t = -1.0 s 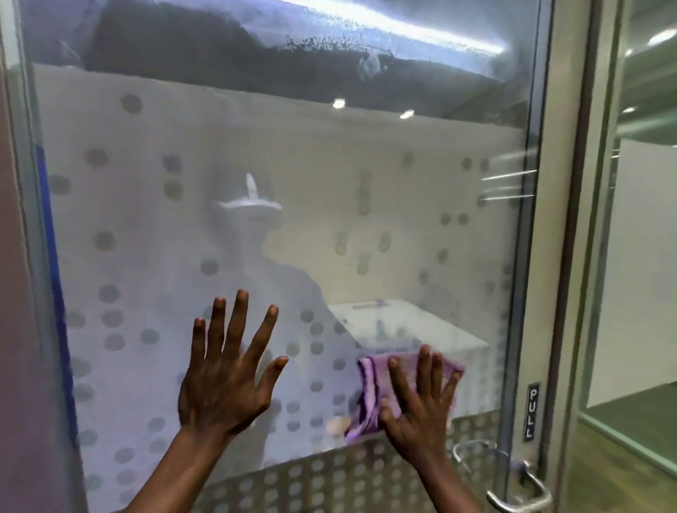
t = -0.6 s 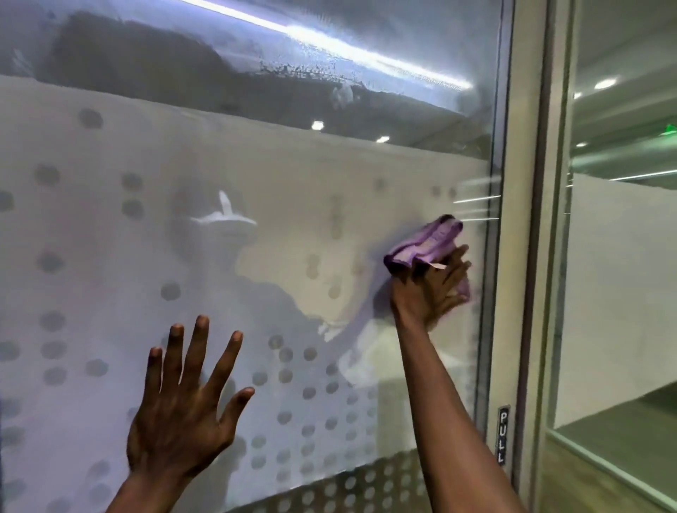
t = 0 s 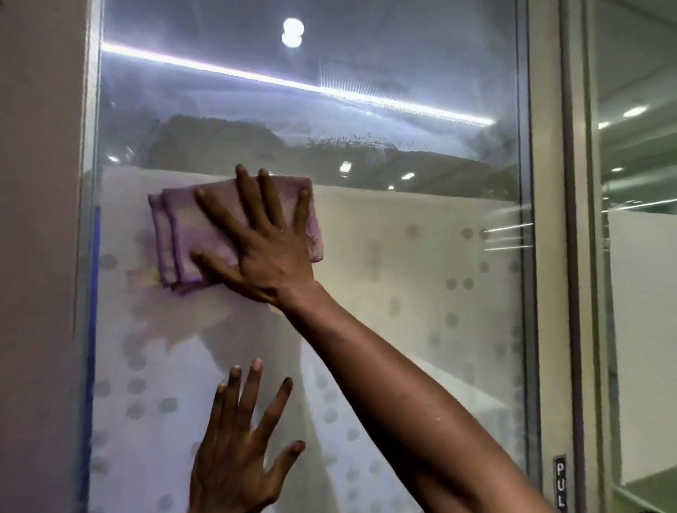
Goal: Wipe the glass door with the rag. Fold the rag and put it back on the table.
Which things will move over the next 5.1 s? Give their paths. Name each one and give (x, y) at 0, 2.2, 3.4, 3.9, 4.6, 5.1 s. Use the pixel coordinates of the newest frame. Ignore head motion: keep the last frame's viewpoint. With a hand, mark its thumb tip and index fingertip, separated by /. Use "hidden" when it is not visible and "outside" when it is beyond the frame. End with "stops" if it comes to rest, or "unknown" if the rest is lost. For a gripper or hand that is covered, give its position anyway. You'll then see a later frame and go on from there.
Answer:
purple rag: (235, 231) (239, 487) outside outside outside outside
left hand: (300, 438)/(283, 372) (191, 429)/(175, 371) outside outside outside outside
right hand: (208, 254)/(216, 197) (191, 507)/(196, 452) outside outside outside outside

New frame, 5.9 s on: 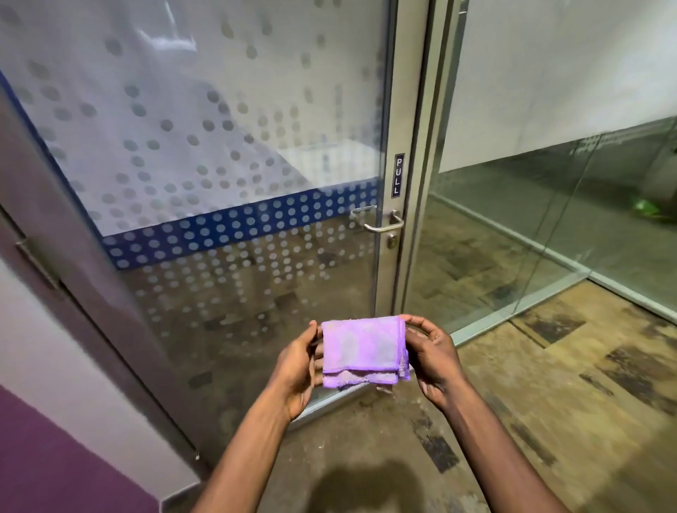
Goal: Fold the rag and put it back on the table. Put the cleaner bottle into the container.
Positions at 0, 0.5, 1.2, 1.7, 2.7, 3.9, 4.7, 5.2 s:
purple rag: (365, 351) (520, 362) outside outside outside outside outside outside
left hand: (321, 325)/(343, 334) (511, 340)/(512, 329) outside outside outside outside outside outside
right hand: (394, 332)/(395, 322) (575, 361)/(561, 362) outside outside outside outside outside outside

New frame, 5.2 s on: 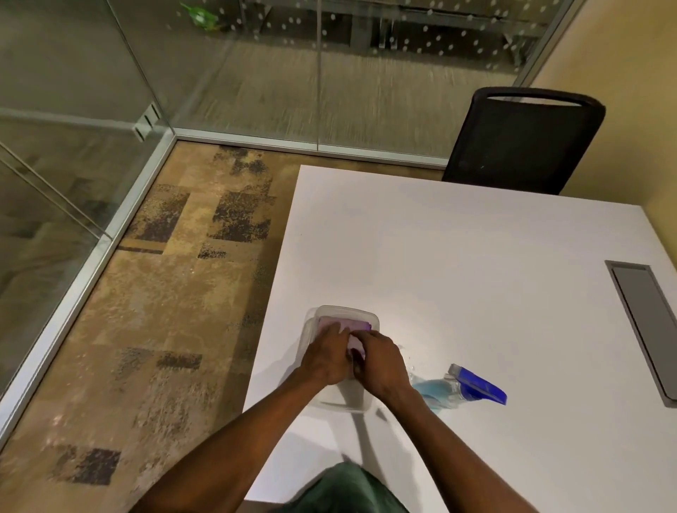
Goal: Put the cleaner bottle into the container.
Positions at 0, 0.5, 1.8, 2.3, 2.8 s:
purple rag: (345, 334) (338, 351) stops
spray cleaner bottle with blue trigger: (452, 391) (433, 391) (364, 351) (344, 358) (335, 375)
left hand: (350, 351)/(348, 325) (429, 405)/(432, 365) (361, 384)/(353, 349) (340, 386)/(335, 353) (331, 391)/(321, 356)
right hand: (354, 352)/(351, 337) (408, 345)/(410, 309) (420, 348)/(403, 317) (342, 386)/(348, 363) (337, 398)/(340, 370)

